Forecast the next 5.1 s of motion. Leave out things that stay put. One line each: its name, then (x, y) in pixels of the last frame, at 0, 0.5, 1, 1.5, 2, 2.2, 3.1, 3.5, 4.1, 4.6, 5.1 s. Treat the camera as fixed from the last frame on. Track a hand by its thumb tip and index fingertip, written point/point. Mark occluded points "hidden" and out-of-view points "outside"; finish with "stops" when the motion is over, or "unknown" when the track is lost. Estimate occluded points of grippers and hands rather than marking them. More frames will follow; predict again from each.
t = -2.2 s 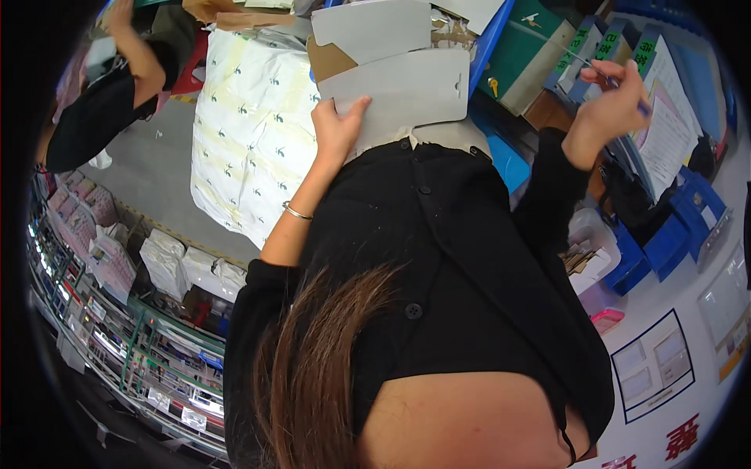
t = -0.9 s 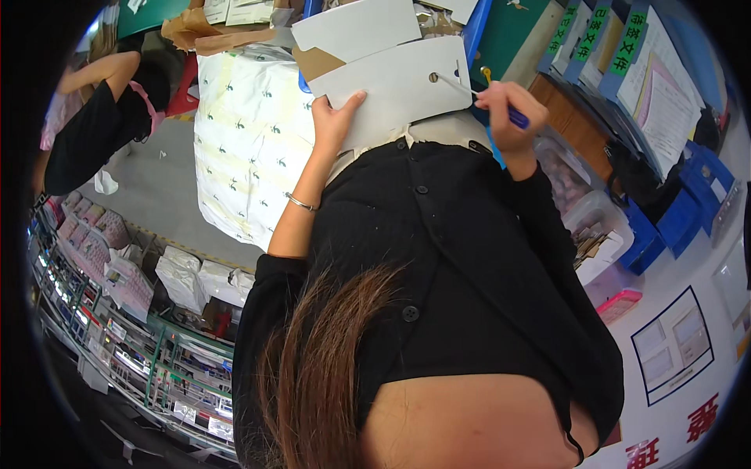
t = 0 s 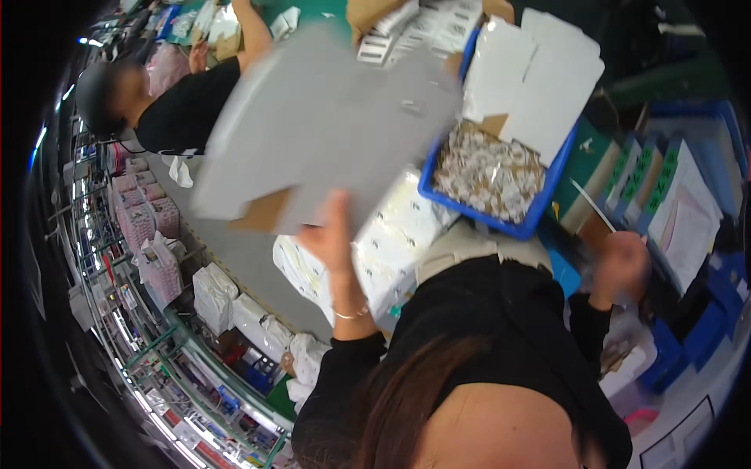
blue-handled screwdriver: (608, 225) (613, 259) (593, 172) (567, 109) hidden hidden hidden hidden hidden hidden (605, 159)
stack of white carton blanks: (323, 129) (316, 46) stops
stack of white carton blanks: (528, 88) (528, 88) (528, 88) (521, 87) (526, 141) (531, 153) (523, 150) (525, 141) (524, 137) (519, 141) (530, 98)
stack of white carton blanks: hidden hidden hidden hidden hidden hidden hidden hidden (527, 102) (514, 136) (514, 136)
left hand: (342, 185)/(333, 186) (307, 45)/(293, 55) (349, 30)/(326, 19) (497, 102)/(468, 72) (477, 136)/(461, 104) (473, 145)/(468, 115) (444, 108)/(470, 103) (438, 101)/(472, 99) (469, 83)/(471, 77) (440, 91)/(462, 89) (414, 159)/(455, 123)
right hand: (643, 241)/(625, 246) (636, 265)/(617, 268) (590, 130)/(604, 124) (559, 105)/(576, 107) (557, 169)/(578, 165) (562, 171)/(588, 160) (553, 176)/(570, 151) (547, 163)/(560, 142) (554, 156)/(564, 142) (553, 156)/(561, 149) (594, 158)/(595, 156)

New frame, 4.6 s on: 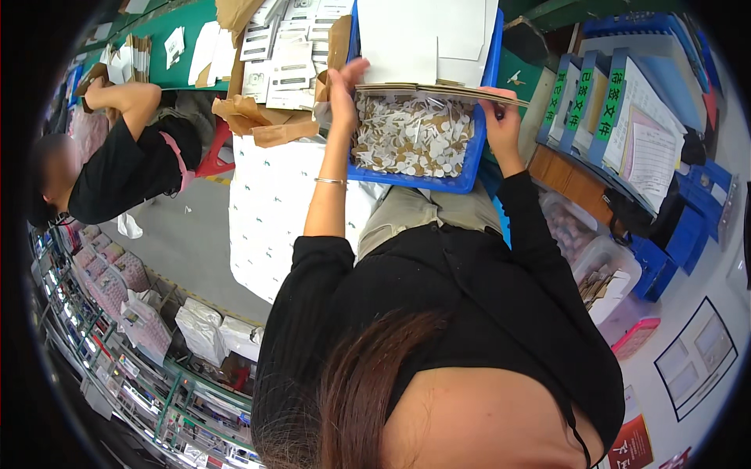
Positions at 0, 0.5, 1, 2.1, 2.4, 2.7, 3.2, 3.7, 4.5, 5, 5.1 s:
blue-handled screwdriver: hidden (542, 96) (543, 163) (508, 160) (496, 168) (487, 172) (504, 162) (483, 168) (473, 166) (488, 163) (471, 154)
stack of white carton blanks: (439, 93) (438, 42) (399, 137) (382, 153) (384, 155) (386, 153) (382, 147) (385, 147) (385, 144) (384, 143) (376, 142)
left hand: (338, 63)/(364, 53) (313, 152)/(352, 96) (366, 192)/(343, 172) (374, 177)/(361, 181) (375, 177)/(362, 185) (378, 175)/(366, 183) (379, 177)/(367, 181) (376, 174)/(365, 177) (380, 171)/(370, 171) (382, 176)/(372, 176) (383, 179)/(373, 178)
right hand: (482, 101)/(491, 91) (529, 96)/(529, 93) (522, 145)/(533, 101) (528, 147)/(520, 153) (498, 157)/(498, 168) (482, 154)/(488, 169) (498, 148)/(498, 160) (488, 155)/(487, 169) (475, 156)/(479, 168) (471, 152)/(472, 152) (460, 147)/(463, 145)

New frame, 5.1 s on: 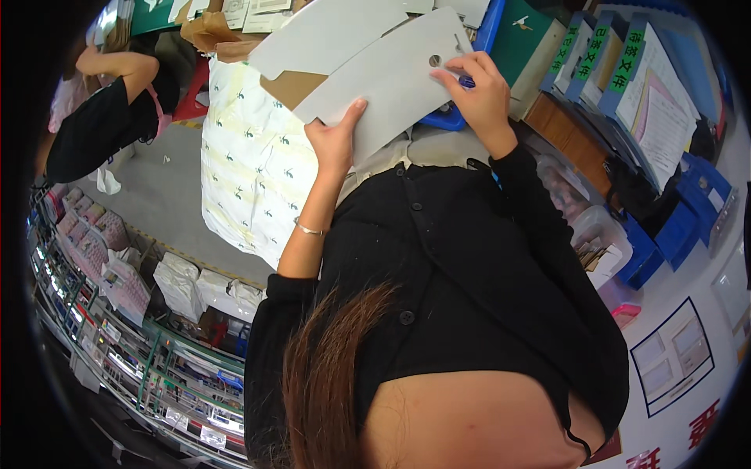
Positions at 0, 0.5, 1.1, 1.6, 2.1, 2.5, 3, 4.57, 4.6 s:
blue-handled screwdriver: (466, 81) (479, 91) (507, 124) (501, 38) outside outside outside (510, 18) (513, 18)
stack of white carton blanks: (358, 64) (228, 74) outside outside stops
stack of white carton blanks: outside outside outside outside outside (460, 34) outside outside outside
left hand: (361, 101)/(350, 102) (256, 130)/(255, 134) outside/(183, 12) outside outside (379, 62)/(381, 31) outside (393, 6)/outside (393, 10)/outside
right hand: (454, 72)/(457, 70) (468, 90)/(468, 86) (498, 125)/(505, 119) (503, 47)/(509, 40) outside (532, 53)/(528, 28) outside outside outside

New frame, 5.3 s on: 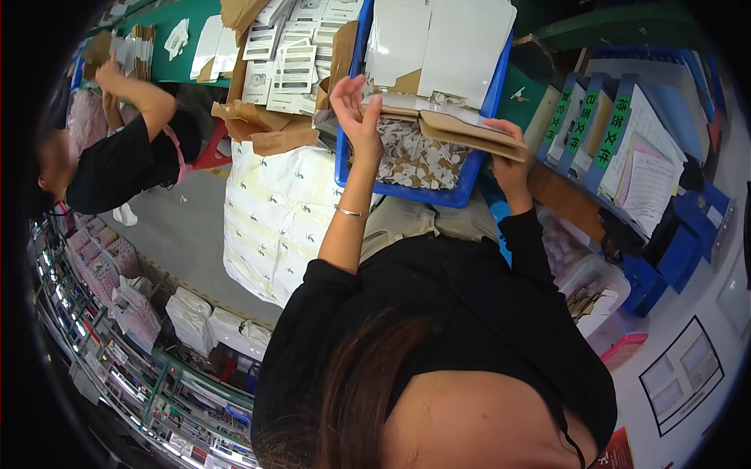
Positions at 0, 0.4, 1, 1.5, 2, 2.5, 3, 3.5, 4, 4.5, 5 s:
blue-handled screwdriver: hidden hidden hidden hidden (518, 185) hidden hidden hidden (529, 164) (480, 177) (487, 174)
stack of white carton blanks: (444, 123) (461, 109) (447, 204) (474, 251) (417, 124) (400, 206) (409, 187) (407, 186) (376, 162) (379, 158) (389, 157)
left hand: (382, 101)/(378, 87) (350, 88)/(384, 60) (372, 183)/(373, 142) (392, 213)/(364, 154) (356, 158)/(338, 140) (347, 241)/(320, 211) (372, 236)/(355, 215) (378, 238)/(364, 224) (370, 196)/(359, 193) (375, 193)/(366, 191) (386, 192)/(376, 191)
right hand: (487, 145)/(493, 128) (522, 128)/(522, 122) (562, 205)/(564, 194) (577, 201)/(569, 177) (521, 157)/(511, 150) (517, 196)/(503, 174) (515, 190)/(498, 171) (505, 176)/(485, 164) (557, 159)/(535, 156) (493, 173)/(480, 182) (484, 165)/(477, 176)

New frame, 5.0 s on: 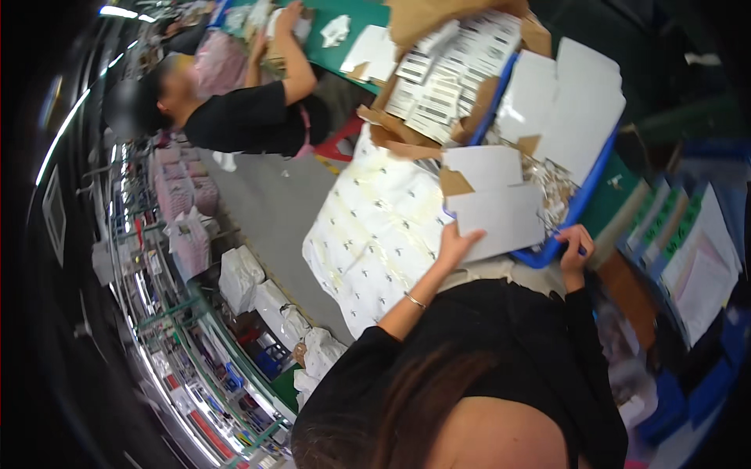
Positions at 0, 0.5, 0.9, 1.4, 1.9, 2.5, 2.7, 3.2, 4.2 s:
blue-handled screwdriver: (568, 240) (578, 244) (564, 245) (551, 236) (599, 261) (603, 226) (599, 222) (630, 230) (602, 125)
stack of white carton blanks: (490, 202) (484, 192) (489, 194) (490, 188) (487, 191) (494, 193) (472, 192) (291, 80) (362, 54)
left hand: (479, 231)/(470, 229) (471, 233)/(462, 233) (474, 222)/(464, 218) (478, 226)/(468, 219) (471, 227)/(462, 220) (462, 239)/(452, 218) (452, 246)/(440, 227) (306, 105)/(302, 109) (530, 122)/(508, 89)
right hand: (568, 231)/(559, 240) (586, 241)/(575, 249) (574, 247)/(563, 251) (559, 234)/(548, 240) (618, 262)/(601, 263) (580, 216)/(573, 203) (575, 214)/(569, 199) (622, 209)/(613, 195) (592, 125)/(607, 126)

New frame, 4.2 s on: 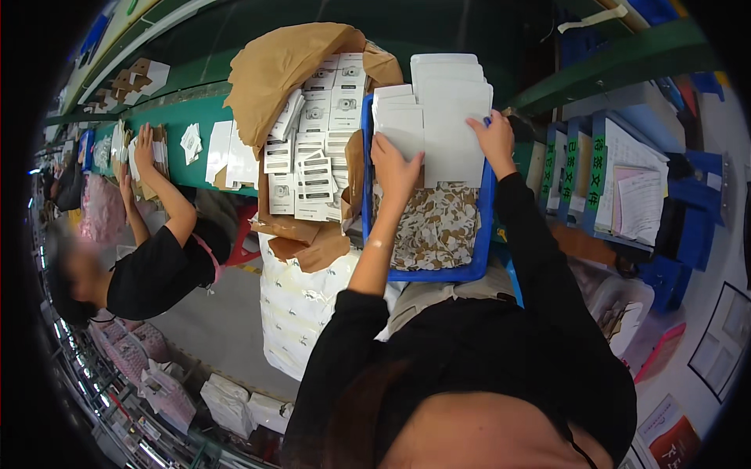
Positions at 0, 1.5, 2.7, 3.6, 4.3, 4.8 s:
blue-handled screwdriver: (487, 121) (502, 182) (518, 254) (500, 251) (494, 256) (481, 254)
stack of white carton blanks: (432, 131) (460, 190) (419, 253) (428, 249) (416, 246) (417, 245)
left hand: (419, 156)/(386, 134) (367, 166)/(404, 160) (406, 270)/(394, 265) (419, 280)/(404, 269) (405, 266)/(393, 261) (410, 266)/(397, 260)
right hand: (477, 126)/(492, 119) (485, 185)/(491, 172) (529, 242)/(518, 245) (503, 240)/(497, 250) (502, 249)/(495, 260) (485, 244)/(479, 256)

